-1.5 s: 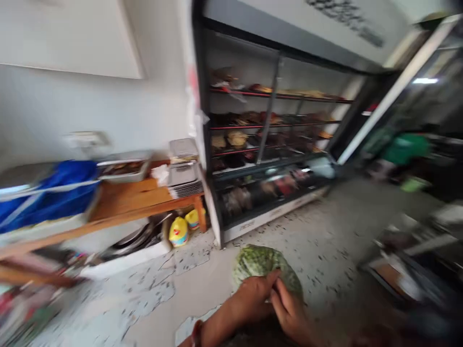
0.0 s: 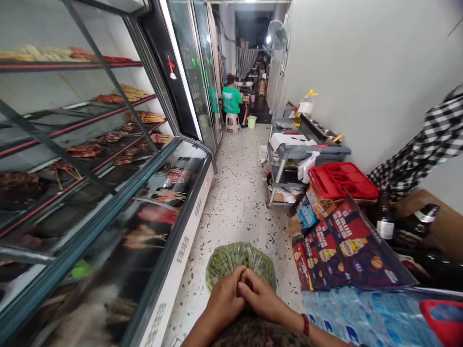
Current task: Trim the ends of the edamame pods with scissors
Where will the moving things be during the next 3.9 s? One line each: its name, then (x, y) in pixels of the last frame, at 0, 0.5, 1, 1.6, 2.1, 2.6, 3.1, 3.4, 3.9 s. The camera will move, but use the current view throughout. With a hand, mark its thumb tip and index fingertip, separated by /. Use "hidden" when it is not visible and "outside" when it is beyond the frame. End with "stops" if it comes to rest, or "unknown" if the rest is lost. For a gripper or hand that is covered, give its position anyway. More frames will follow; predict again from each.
clear plastic bag of edamame: (240, 267) (226, 207) (251, 156) (241, 134) (244, 126) (247, 116) (248, 106) (251, 105) (254, 98)
left hand: (242, 297)/(249, 278) (210, 194)/(214, 193) (239, 146)/(240, 149) (230, 133)/(236, 133) (236, 122)/(239, 123) (239, 112)/(241, 114) (241, 100)/(243, 102) (245, 99)/(248, 101) (250, 94)/(252, 96)
right hand: (239, 287)/(241, 291) (221, 213)/(222, 219) (241, 158)/(239, 160) (235, 135)/(234, 139) (240, 126)/(239, 131) (244, 115)/(244, 120) (246, 104)/(245, 110) (249, 105)/(248, 107) (253, 98)/(251, 100)

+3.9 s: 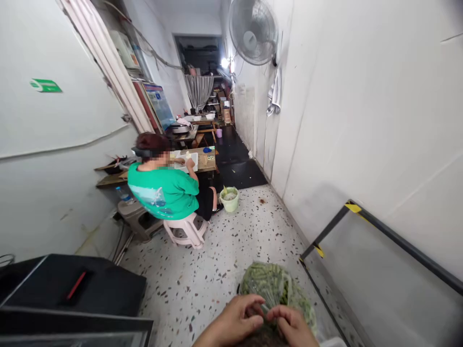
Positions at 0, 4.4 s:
clear plastic bag of edamame: (275, 292) (220, 118)
right hand: (277, 320)/(267, 322) (219, 118)/(219, 120)

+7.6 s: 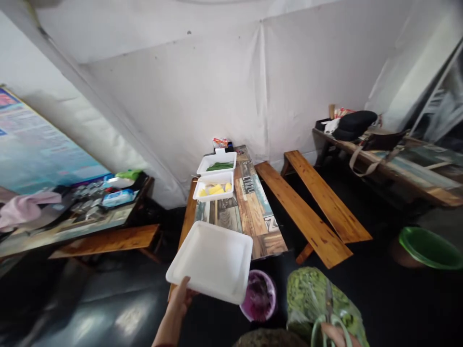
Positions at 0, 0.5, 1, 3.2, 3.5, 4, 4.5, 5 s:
clear plastic bag of edamame: hidden hidden (286, 246) (253, 201) (252, 198) (249, 197) (251, 200) (258, 196)
scissors with mint-green handles: hidden hidden (303, 253) (252, 176) (249, 179) (243, 183) (246, 188) (256, 178)

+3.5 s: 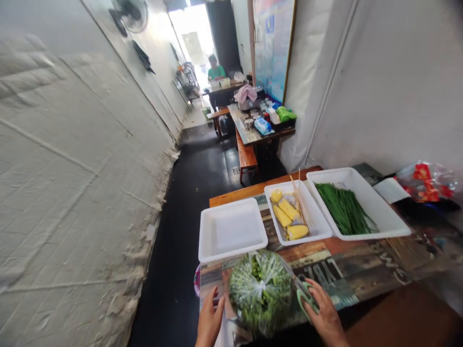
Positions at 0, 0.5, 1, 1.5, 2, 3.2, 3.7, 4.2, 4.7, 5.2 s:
clear plastic bag of edamame: (260, 291) (260, 284) (265, 282) (275, 301) (274, 308) (273, 319) (273, 325) stops
scissors with mint-green handles: (300, 286) (273, 278) (285, 273) (312, 304) (321, 335) stops
left hand: (223, 296)/(220, 287) (262, 290)/(261, 269) (261, 287)/(263, 270) (268, 296)/(266, 283) (256, 302)/(259, 292) (266, 296)/(264, 303) (266, 300)/(265, 305) (267, 300)/(265, 303) (266, 297)/(266, 299) (269, 301)/(269, 302)
right hand: (304, 298)/(305, 291) (278, 284)/(276, 281) (287, 279)/(285, 271) (311, 299)/(308, 290) (311, 306)/(306, 298) (271, 295)/(269, 291) (272, 298)/(268, 301) (268, 303)/(265, 304) (270, 300)/(271, 302) (271, 306)/(274, 307)

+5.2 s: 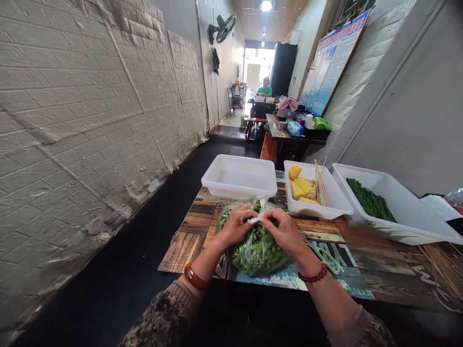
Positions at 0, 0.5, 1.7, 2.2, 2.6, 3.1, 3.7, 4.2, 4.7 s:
clear plastic bag of edamame: (257, 241) (257, 236) (268, 235) (258, 220) (256, 216) stops
scissors with mint-green handles: (320, 253) (320, 253) (320, 253) (320, 253) (320, 253) (338, 254) (334, 267) (336, 285) (357, 321)
green edamame pod: hidden hidden hidden hidden hidden hidden (271, 233) (264, 259) (286, 275)
left hand: (260, 219)/(259, 224) (259, 217)/(256, 226) (262, 265)/(266, 240) (253, 251)/(248, 226) (248, 234)/(251, 227) (270, 226)/(273, 224) (269, 237)/(268, 231) (268, 264)/(265, 258) (291, 277)/(289, 275)
right hand: (261, 219)/(264, 224) (276, 218)/(272, 222) (300, 270)/(298, 252) (274, 262)/(290, 237) (315, 255)/(310, 242) (326, 262)/(320, 249) (332, 275)/(329, 265) (347, 297)/(337, 281) (330, 321)/(319, 287)

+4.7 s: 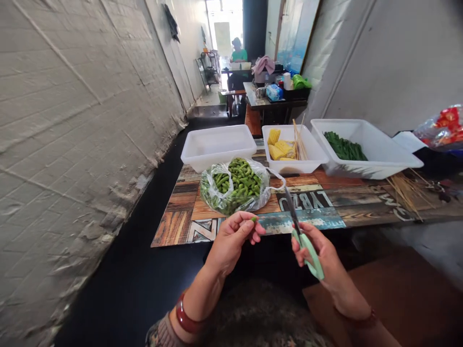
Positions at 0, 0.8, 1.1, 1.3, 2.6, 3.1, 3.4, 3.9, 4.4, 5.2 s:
scissors with mint-green handles: (299, 233) (296, 223) (298, 220) (303, 219) (277, 239) (282, 249) (282, 266) (271, 227) (277, 221) (281, 239)
green edamame pod: (253, 221) (257, 221) (259, 219) (262, 218) hidden hidden hidden (232, 210) (232, 187) (245, 205)
left hand: (256, 221)/(257, 221) (266, 225)/(265, 224) (269, 224)/(266, 223) (274, 224)/(272, 226) (257, 235)/(255, 231) (256, 240)/(256, 239) (255, 241)/(254, 246) (235, 210)/(238, 208) (240, 186)/(240, 190) (247, 208)/(243, 211)
right hand: (295, 247)/(290, 227) (279, 252)/(276, 230) (279, 250)/(277, 227) (281, 248)/(278, 228) (266, 262)/(266, 236) (269, 267)/(267, 239) (268, 274)/(264, 245) (271, 240)/(267, 225) (271, 238)/(267, 224) (271, 246)/(268, 228)

